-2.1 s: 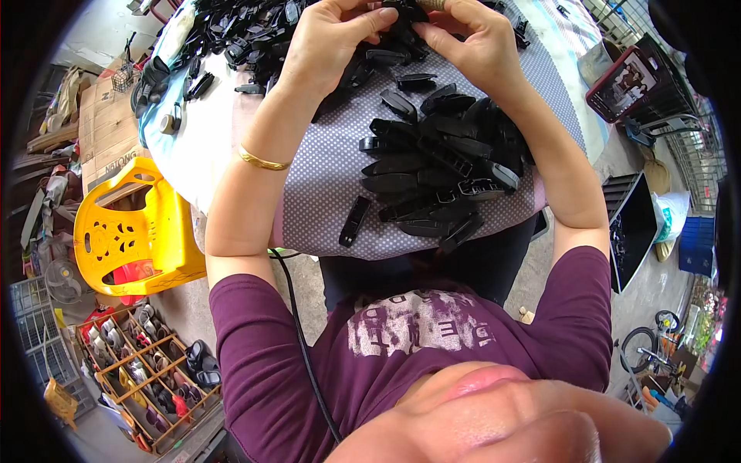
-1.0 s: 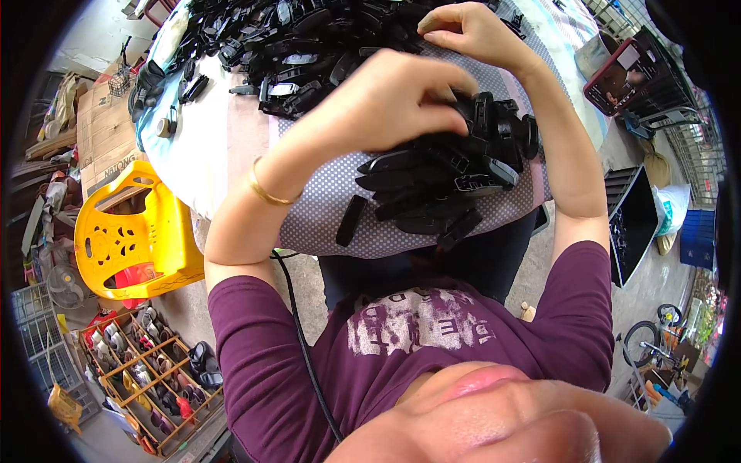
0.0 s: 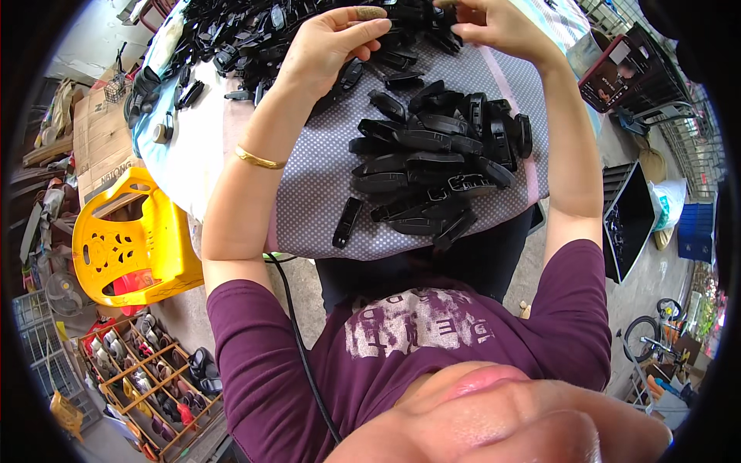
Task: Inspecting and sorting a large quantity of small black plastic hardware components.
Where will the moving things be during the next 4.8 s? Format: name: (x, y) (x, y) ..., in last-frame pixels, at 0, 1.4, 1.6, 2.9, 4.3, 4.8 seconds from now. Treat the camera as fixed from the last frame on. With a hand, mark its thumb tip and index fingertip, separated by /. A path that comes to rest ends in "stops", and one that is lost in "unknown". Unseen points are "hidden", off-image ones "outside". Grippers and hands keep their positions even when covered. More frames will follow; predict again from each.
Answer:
black plastic clip: (380, 20) (401, 38) (427, 103) (440, 186) stops
black plastic clip: hidden hidden hidden (391, 17) (399, 38) (432, 115)
left hand: (367, 28)/(370, 18) (383, 30)/(399, 16) (419, 107)/(430, 84) (377, 22)/(388, 0) (394, 33)/(408, 9) (392, 68)/(404, 47)
right hand: (456, 37)/(439, 18) (399, 60)/(398, 40) (405, 89)/(402, 72) (403, 19)/(388, 14) (415, 22)/(404, 26) (468, 7)/(460, 0)

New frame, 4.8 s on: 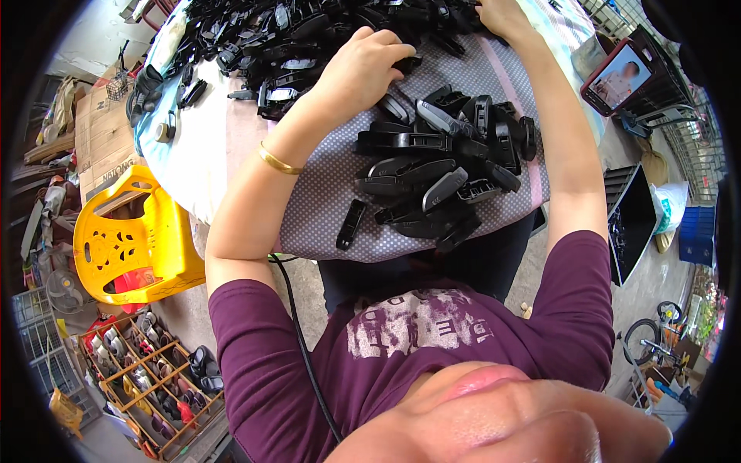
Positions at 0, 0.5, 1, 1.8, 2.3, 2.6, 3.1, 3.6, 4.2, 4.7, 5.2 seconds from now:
black plastic clip: (405, 61) (405, 55) (398, 14) (398, 21) (429, 143) stops
black plastic clip: hidden hidden hidden hidden hidden hidden (394, 30) (377, 9) (396, 17) stops
left hand: (399, 69)/(411, 48) (397, 56)/(393, 45) (374, 16)/(378, 1) (378, 15)/(394, 4) (449, 93)/(459, 60) (406, 66)/(420, 51) (371, 18)/(383, 7) (362, 11)/outside (375, 21)/outside (374, 21)/outside (372, 12)/outside
right hand: (474, 9)/(467, 2) (443, 1)/outside (409, 27)/(396, 5) (390, 55)/(384, 37) (488, 6)/(495, 2) outside (405, 11)/(406, 8) (409, 13)/(406, 11) (404, 13)/(397, 19) (407, 18)/(401, 21) (395, 30)/(396, 23)

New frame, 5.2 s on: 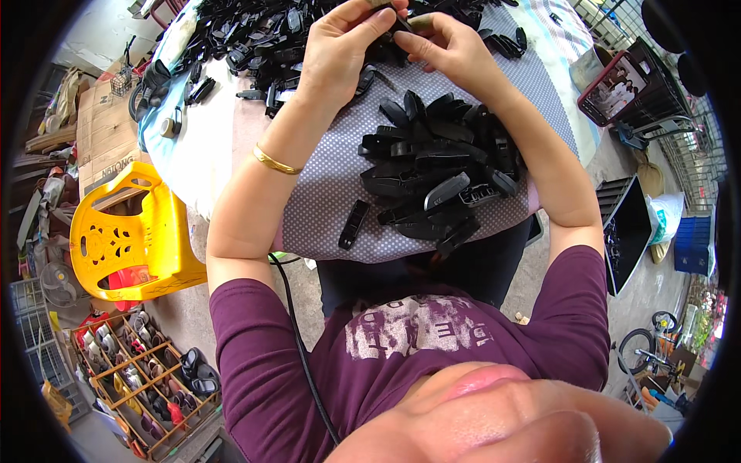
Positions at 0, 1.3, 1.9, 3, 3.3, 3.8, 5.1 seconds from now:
black plastic clip: (399, 23) (450, 134) (450, 134) (450, 134) (450, 134) hidden hidden
black plastic clip: hidden hidden (402, 30) (414, 32) (418, 39) (448, 167) (448, 167)
left hand: (381, 21)/outside (366, 79)/(361, 68) (389, 51)/(384, 37) (390, 29)/(404, 19) (395, 30)/(411, 18) (437, 112)/(425, 80) (385, 21)/(393, 1)
right hand: (402, 40)/(402, 33) (447, 13)/outside (413, 39)/(406, 31) (405, 43)/(411, 31) (399, 70)/(391, 47) (449, 16)/(451, 4) (414, 35)/(409, 16)

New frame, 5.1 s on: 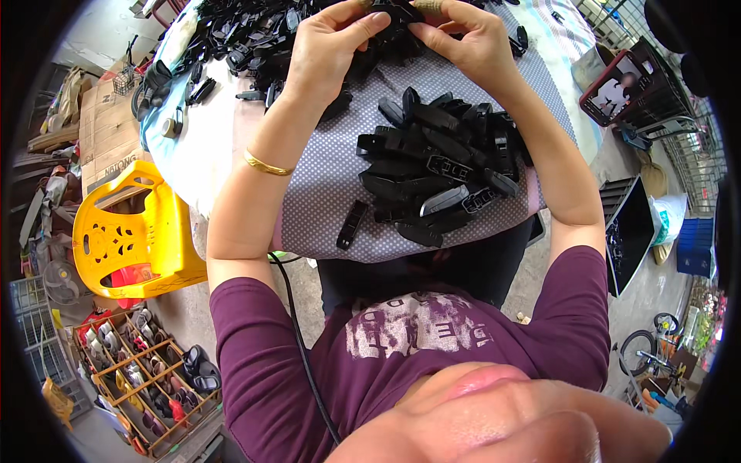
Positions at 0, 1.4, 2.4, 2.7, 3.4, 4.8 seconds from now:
black plastic clip: (396, 17) (466, 135) (454, 146) stops
black plastic clip: hidden hidden (399, 24) (393, 20) (392, 28) (442, 119)
left hand: (385, 20)/outside (460, 142)/(489, 112) (395, 45)/(398, 18) (380, 35)/(381, 25) (378, 32)/(382, 16) (372, 64)/(379, 41)
right hand: (415, 34)/(410, 15) (456, 13)/(454, 9) (420, 20)/(413, 0) (405, 25)/(406, 11) (390, 43)/(396, 26) (416, 29)/(408, 40)

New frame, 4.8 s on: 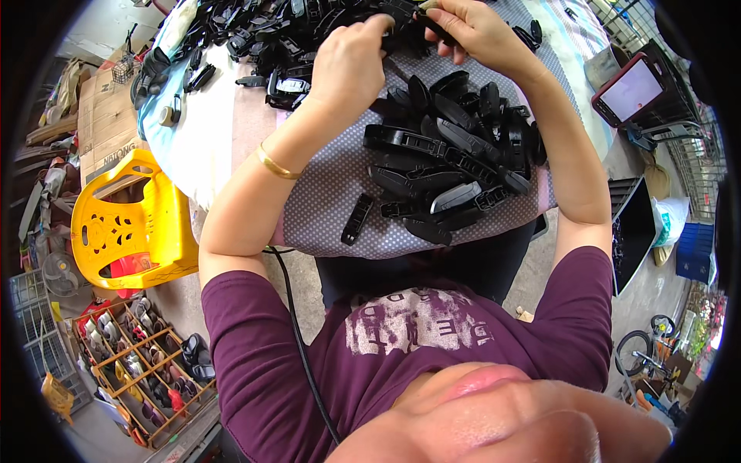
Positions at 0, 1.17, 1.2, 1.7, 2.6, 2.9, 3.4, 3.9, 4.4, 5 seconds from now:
black plastic clip: (433, 25) (394, 23) (392, 24) (407, 43) (459, 139) (459, 139) (459, 139) (459, 139) (459, 139) hidden
black plastic clip: hidden hidden hidden hidden outside (408, 13) (398, 13) (404, 19) (402, 27) (446, 111)
left hand: (377, 52)/(385, 27) (375, 20)/(384, 7) (370, 18)/(380, 7) (392, 37)/(405, 10) (370, 9)/outside (387, 26)/outside (371, 18)/outside (381, 17)/outside (369, 15)/outside (336, 90)/(330, 59)
right hand: (424, 16)/(416, 28) (393, 33)/(399, 18) (388, 36)/(400, 22) (428, 62)/(407, 47) (408, 13)/outside (404, 35)/(388, 8) (411, 35)/(397, 3) (391, 51)/(388, 28) (402, 58)/(403, 41) (482, 3)/outside

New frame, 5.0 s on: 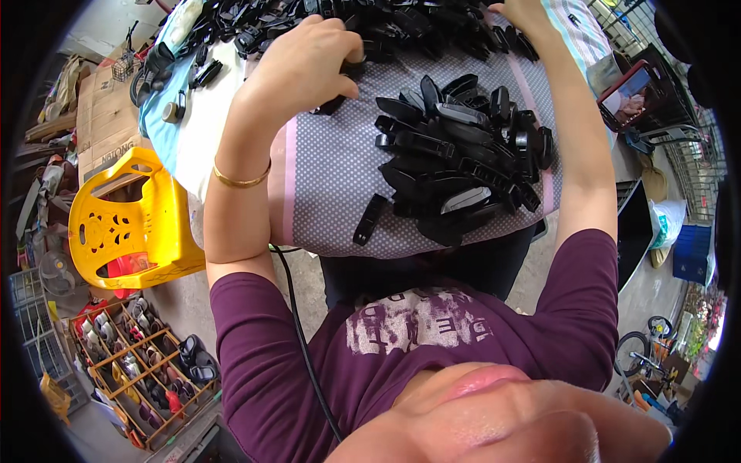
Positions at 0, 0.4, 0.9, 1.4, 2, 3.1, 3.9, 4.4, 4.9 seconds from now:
black plastic clip: hidden hidden (356, 19) (332, 12) (402, 6) (407, 16) (431, 128) stops
black plastic clip: hidden hidden hidden hidden hidden hidden (390, 42) (403, 15) (411, 17)
left hand: (351, 89)/(346, 58) (369, 56)/(357, 45) outside outside (395, 21)/outside (381, 9)/outside (401, 57)/(403, 32) (397, 32)/(395, 14) (399, 25)/outside
right hand: (491, 9)/(496, 4) (477, 20)/outside (455, 17)/outside (408, 37)/(403, 19) (405, 23)/(415, 12) (393, 48)/(395, 38) (475, 21)/(474, 10) (420, 6)/(409, 4) (417, 9)/(406, 10)

